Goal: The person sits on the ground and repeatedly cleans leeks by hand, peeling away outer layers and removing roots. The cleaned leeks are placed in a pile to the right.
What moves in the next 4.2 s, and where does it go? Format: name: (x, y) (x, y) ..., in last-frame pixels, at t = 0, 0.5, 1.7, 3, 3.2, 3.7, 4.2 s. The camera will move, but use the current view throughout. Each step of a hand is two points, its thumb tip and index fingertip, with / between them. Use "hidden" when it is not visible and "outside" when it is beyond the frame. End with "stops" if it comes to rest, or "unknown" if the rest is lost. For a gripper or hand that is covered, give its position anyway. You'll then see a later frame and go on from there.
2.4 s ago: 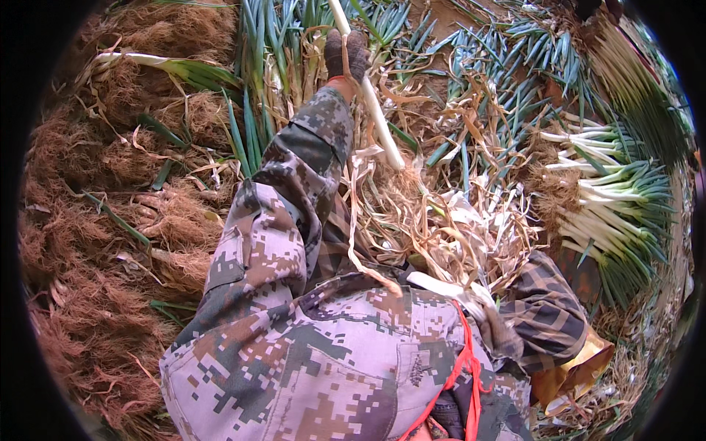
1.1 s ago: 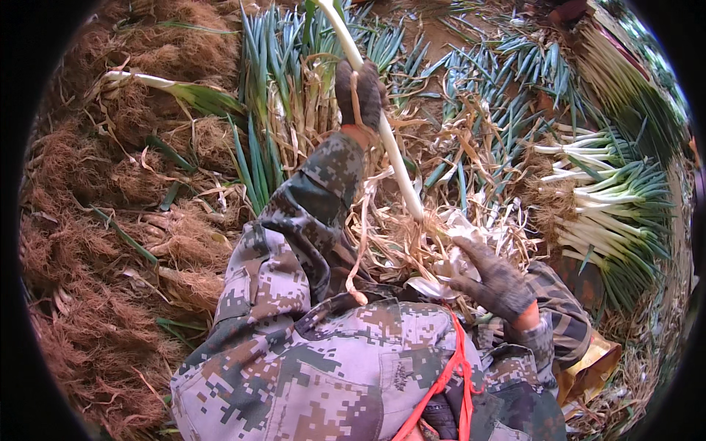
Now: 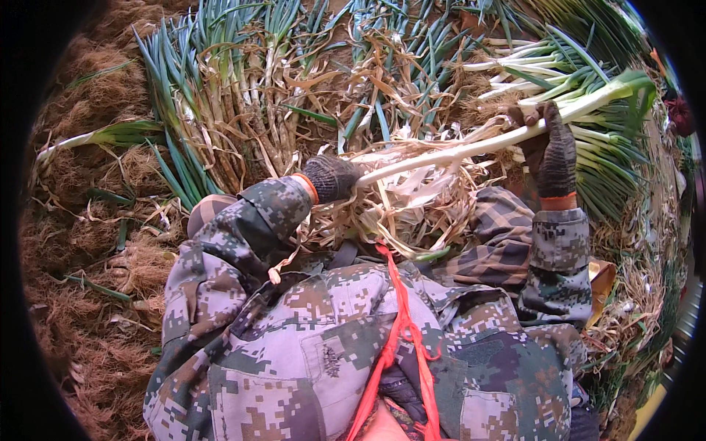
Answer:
slender peeled leek: (499, 141) (513, 169) hidden hidden hidden hidden hidden
thick leek with green leaves: hidden hidden hidden (313, 63) (271, 77) (281, 85) (260, 90)
left hand: (351, 194)/(353, 183) (386, 151)/(387, 104) (379, 197)/(382, 188) (276, 69)/(290, 70) (237, 45)/(251, 39) (249, 59)/(258, 55) (252, 50)/(242, 47)
right hand: (555, 106)/(542, 107) (569, 117)/(555, 115) (393, 84)/(394, 66) (364, 155)/(355, 136) (345, 181)/(336, 149) (279, 69)/(287, 60) (314, 105)/(323, 68)

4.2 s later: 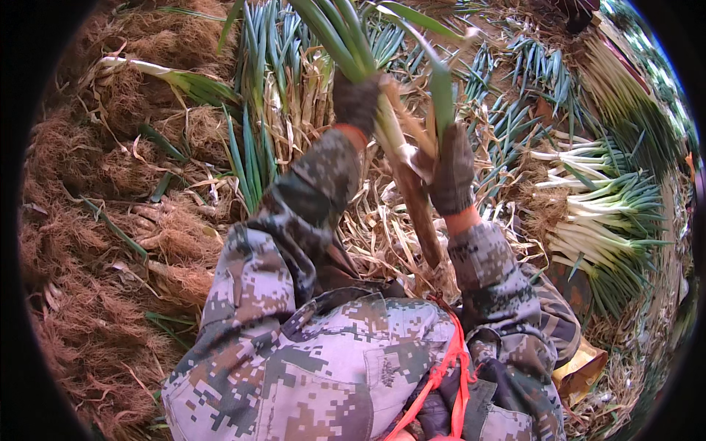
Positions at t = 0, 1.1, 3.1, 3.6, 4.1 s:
thick leek with green leaves: (382, 116) (349, 122) (353, 123) (359, 127) (341, 118)
left hand: (385, 75)/(372, 66) (331, 67)/(321, 65) (350, 87)/(337, 91) (347, 84)/(341, 87) (321, 73)/(317, 75)
right hand: (425, 150)/(451, 125) (429, 183)/(434, 171) (392, 220)/(406, 201) (432, 283)/(439, 254) (468, 276)/(483, 247)

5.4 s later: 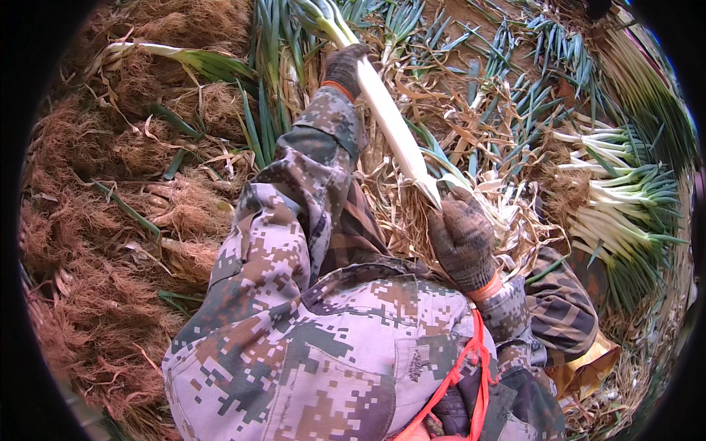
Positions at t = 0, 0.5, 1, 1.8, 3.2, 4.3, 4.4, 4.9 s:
thick leek with green leaves: (375, 94) (385, 83) (383, 77) (374, 74) (654, 157) hidden hidden hidden
left hand: (363, 44)/(363, 47) (377, 31)/(377, 30) (360, 27)/(361, 27) (368, 38)/(356, 34) (482, 237)/(492, 230) (457, 140)/(457, 131) (453, 137)/(454, 128) (450, 139)/(450, 127)
right hand: (433, 216)/(437, 211) (479, 285)/(477, 276) (431, 195)/(428, 174) (482, 286)/(498, 252) (629, 155)/(629, 150) (396, 210)/(395, 185) (416, 183)/(412, 173) (440, 145)/(451, 147)

